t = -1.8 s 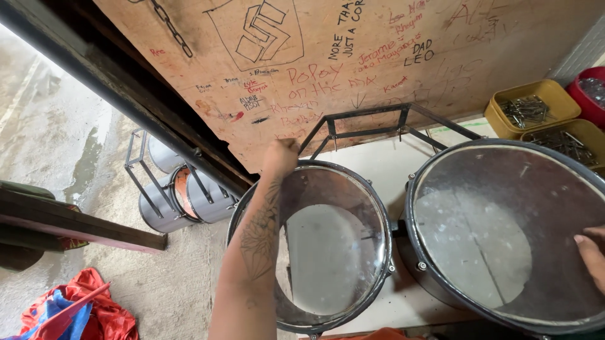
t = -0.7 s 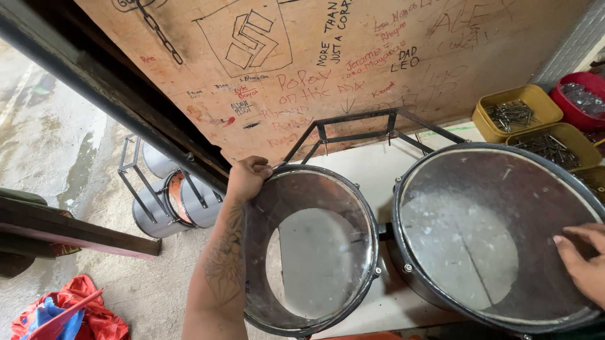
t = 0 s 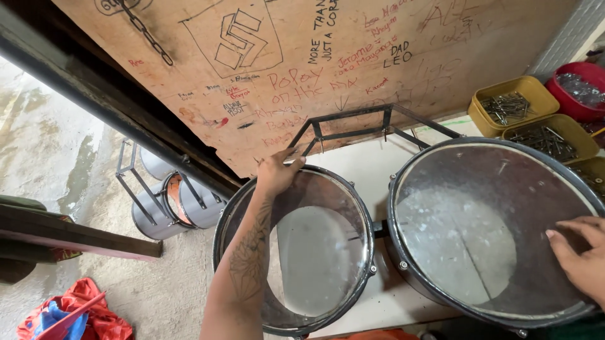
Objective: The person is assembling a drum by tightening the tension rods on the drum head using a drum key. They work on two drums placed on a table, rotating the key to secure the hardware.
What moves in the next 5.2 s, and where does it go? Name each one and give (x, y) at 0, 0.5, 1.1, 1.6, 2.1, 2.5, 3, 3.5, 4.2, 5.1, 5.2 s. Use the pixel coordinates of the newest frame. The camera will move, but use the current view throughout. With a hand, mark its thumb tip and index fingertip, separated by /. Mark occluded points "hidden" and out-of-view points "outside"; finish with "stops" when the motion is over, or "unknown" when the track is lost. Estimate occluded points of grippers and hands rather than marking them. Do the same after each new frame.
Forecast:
small metal L-shaped drum key: (291, 159) (288, 165) (266, 166) (271, 158) (289, 156) (287, 162) (280, 169) (268, 173) (339, 185) stops
left hand: (303, 158)/(295, 150) (294, 168)/(293, 162) (263, 172)/(267, 162) (265, 156)/(268, 162) (289, 161)/(292, 150) (298, 159)/(299, 162) (294, 167)/(281, 175) (262, 180)/(274, 169) (335, 181)/(335, 178) (336, 195)/(342, 185) (336, 197)/(339, 187)

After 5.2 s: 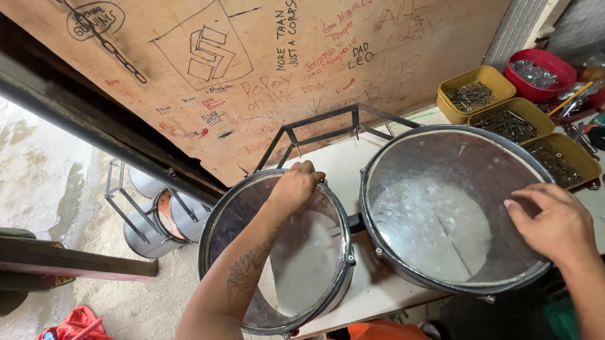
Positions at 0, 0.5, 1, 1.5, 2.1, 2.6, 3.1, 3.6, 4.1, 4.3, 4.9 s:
small metal L-shaped drum key: (321, 178) (317, 173) (334, 190) (313, 180) (306, 175) (323, 176) (328, 172) (330, 184) (321, 167) (316, 159) (331, 157)
left hand: (316, 191)/(318, 181) (315, 167)/(310, 164) (350, 195)/(342, 189) (310, 182)/(311, 177) (300, 184)/(296, 175) (248, 305)/(233, 287) (292, 297)/(273, 288) (295, 304)/(271, 312) (307, 293)/(274, 305) (308, 282)/(278, 296) (316, 280)/(282, 295)
right hand: (511, 204)/(515, 195) (510, 205)/(516, 196) (510, 204)/(516, 195) (511, 203)/(516, 195) (335, 178)/(322, 177) (326, 163)/(311, 175) (337, 170)/(335, 168) (338, 190)/(331, 189) (311, 182)/(309, 157) (304, 164)/(306, 153) (333, 147)/(337, 153)

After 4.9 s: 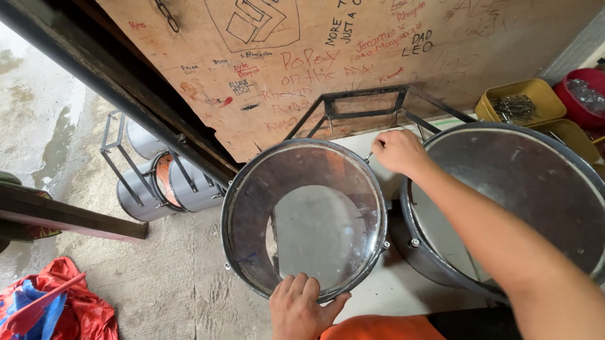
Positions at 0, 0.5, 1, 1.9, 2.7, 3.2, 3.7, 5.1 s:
small metal L-shaped drum key: (371, 154) (369, 170) (355, 146) (379, 167) (355, 151) (362, 139) (371, 155) (366, 165)
right hand: (376, 144)/(376, 150) (371, 180)/(370, 172) (349, 142)/(346, 143) (381, 169)/(394, 172) (348, 144)/(349, 148) (359, 137)/(364, 149) (373, 140)/(382, 147) (365, 180)/(358, 151)

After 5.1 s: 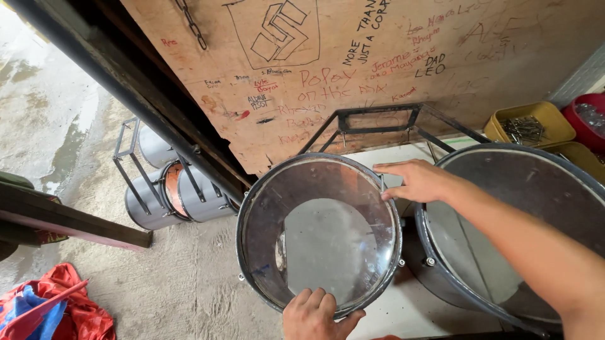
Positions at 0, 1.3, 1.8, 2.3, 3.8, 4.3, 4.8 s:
small metal L-shaped drum key: (383, 182) (382, 169) (382, 169) (384, 174) (402, 257) (399, 264) (392, 265)
left hand: (365, 309)/(324, 319) (365, 312)/(324, 320) (366, 311)/(325, 318) (365, 310)/(324, 320) (405, 277)/(400, 266) (394, 275)/(391, 270) (383, 272)/(379, 270)
right hand: (382, 198)/(374, 168) (382, 160)/(374, 155) (383, 173)/(377, 162) (376, 186)/(391, 168) (405, 260)/(398, 248) (449, 269)/(437, 257) (452, 276)/(444, 269)

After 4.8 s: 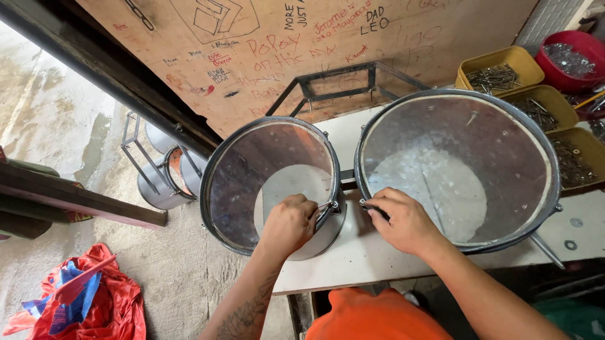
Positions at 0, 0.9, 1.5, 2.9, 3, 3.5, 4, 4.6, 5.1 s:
small metal L-shaped drum key: (324, 206) (329, 192) hidden hidden hidden (331, 214) (322, 203) (335, 193) (345, 207)
left hand: (316, 212)/(314, 212) (324, 185)/(322, 185) (352, 211)/(354, 191) (348, 208)/(351, 190) (361, 217)/(358, 199) (330, 227)/(326, 209) (316, 204)/(312, 199) (339, 200)/(336, 180) (374, 223)/(360, 214)
right hand: (372, 210)/(367, 205) (381, 232)/(379, 212) (382, 229)/(379, 210) (383, 230)/(377, 214) stops

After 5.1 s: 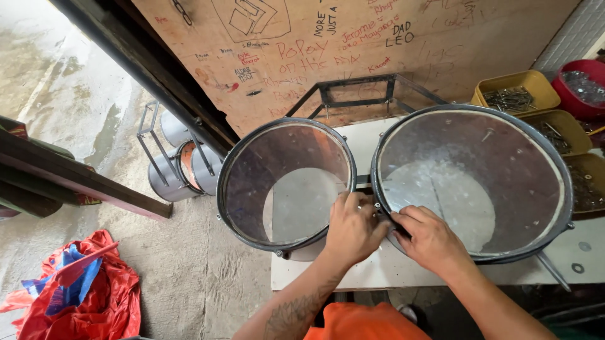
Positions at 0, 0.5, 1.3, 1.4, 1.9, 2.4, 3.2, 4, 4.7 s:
small metal L-shaped drum key: (360, 207) (340, 213) (323, 208) (288, 231) (270, 258) (270, 260) (272, 248) (286, 233) (292, 258)
left hand: (388, 224)/(375, 215) (343, 221)/(343, 202) (322, 214)/(320, 210) (294, 231)/(294, 227) (269, 260)/(270, 255) (271, 259)/(272, 255) (266, 246)/(251, 245) (287, 245)/(289, 230) (305, 259)/(296, 260)

